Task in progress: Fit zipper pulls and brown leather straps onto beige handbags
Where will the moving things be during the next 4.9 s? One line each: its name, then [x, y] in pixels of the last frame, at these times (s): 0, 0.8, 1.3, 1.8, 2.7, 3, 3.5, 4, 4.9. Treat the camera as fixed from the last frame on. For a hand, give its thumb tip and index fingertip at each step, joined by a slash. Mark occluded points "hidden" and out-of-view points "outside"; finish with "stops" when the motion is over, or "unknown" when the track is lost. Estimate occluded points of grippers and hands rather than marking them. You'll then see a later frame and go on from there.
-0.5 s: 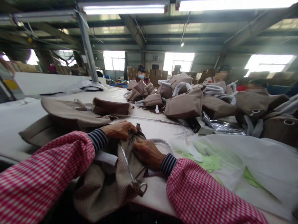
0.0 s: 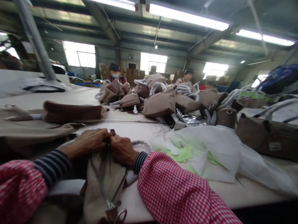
beige zippered handbag: [102, 177] [103, 184] [103, 178] [104, 172] [104, 175] [106, 168] [108, 152] [106, 170] [102, 174]
coiled brown leather strap: [135, 111] [135, 111] [135, 111] [135, 111] [135, 111] [135, 111] [131, 112] [130, 123] [127, 131]
left hand: [106, 141]/[109, 140] [112, 142]/[111, 144] [111, 141]/[111, 144] [110, 142]/[111, 145] [110, 141]/[111, 144] [109, 143]/[111, 145] [110, 146]/[111, 147] [109, 142]/[111, 145] [110, 142]/[111, 145]
right hand: [112, 146]/[112, 143] [152, 134]/[150, 133] [148, 139]/[150, 142] [140, 166]/[141, 173] [129, 155]/[129, 157] [134, 122]/[134, 124] [129, 114]/[132, 112] [127, 125]/[128, 126] [139, 133]/[138, 134]

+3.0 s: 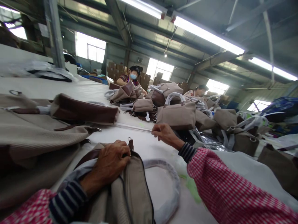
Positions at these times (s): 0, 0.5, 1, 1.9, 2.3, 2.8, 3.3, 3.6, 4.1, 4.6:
beige zippered handbag: [122, 193] [123, 169] [122, 196] [118, 202] [117, 203] [118, 205] [121, 196] [125, 178] [127, 176] [121, 199]
coiled brown leather strap: [147, 118] [143, 118] [148, 134] [143, 143] stops
coiled brown leather strap: hidden hidden [145, 119] [145, 119] [145, 119] [145, 119] [145, 119] [145, 119] [144, 120] [151, 132]
right hand: [153, 134]/[152, 136] [141, 120]/[144, 118] [145, 136]/[146, 138] [158, 148]/[157, 149] [158, 155]/[157, 157] [170, 181]/[175, 186] [156, 144]/[154, 146] [148, 122]/[147, 120] [149, 124]/[146, 122] [153, 133]/[154, 134]

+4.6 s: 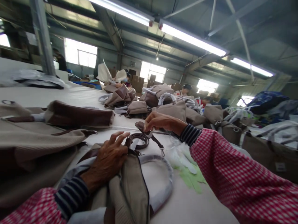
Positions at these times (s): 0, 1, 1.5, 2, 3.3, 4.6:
beige zippered handbag: [120, 193] [115, 218] [115, 217] [117, 217] [117, 220] [117, 212]
coiled brown leather strap: [145, 129] [138, 148] [138, 148] [138, 148] [137, 148] [137, 137]
right hand: [146, 130]/[147, 131] [169, 167]/[168, 173] [165, 168]/[165, 172] [164, 164]/[162, 169] [158, 175]/[157, 181] [132, 160]/[131, 162]

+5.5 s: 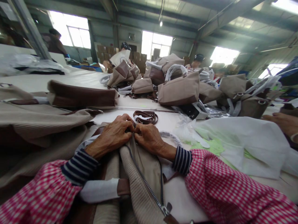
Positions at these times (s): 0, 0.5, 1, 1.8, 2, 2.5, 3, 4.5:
beige zippered handbag: [133, 177] [132, 176] [129, 175] [133, 172] [133, 169] [135, 170] stops
left hand: [130, 133]/[133, 134] [128, 133]/[133, 131] [131, 132]/[132, 134] [139, 122]/[136, 125] [142, 127]/[140, 125] [138, 129]/[139, 131] [139, 125]/[138, 129] [138, 122]/[136, 127]
right hand: [136, 134]/[136, 134] [135, 136]/[130, 133] [134, 136]/[130, 135] [135, 128]/[133, 131] [136, 126]/[138, 129] [146, 135]/[143, 134] [146, 113]/[150, 117] [136, 119]/[142, 124]

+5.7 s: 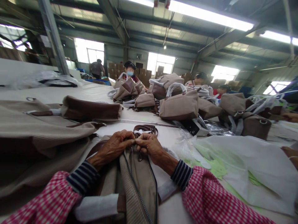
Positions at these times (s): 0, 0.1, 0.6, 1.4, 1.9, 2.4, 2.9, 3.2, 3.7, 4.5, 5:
beige zippered handbag: [129, 185] [129, 185] [129, 198] [114, 206] [115, 215] outside outside outside outside outside outside
coiled brown leather strap: [145, 129] [145, 129] [142, 131] [143, 125] [138, 142] [138, 141] [138, 144] [138, 143] [132, 158] [124, 163] hidden
left hand: [136, 140]/[133, 145] [137, 139]/[135, 144] [118, 165]/[133, 168] [112, 155]/[112, 160] unknown
right hand: [134, 140]/[139, 143] [136, 138]/[140, 141] [147, 136]/[144, 133] [151, 132]/[144, 129] [141, 158]/[137, 160] [142, 157]/[137, 157] [143, 156]/[138, 156] [144, 154]/[139, 154] [135, 188]/[135, 189] [141, 182]/[128, 180] [121, 196]/[120, 189]

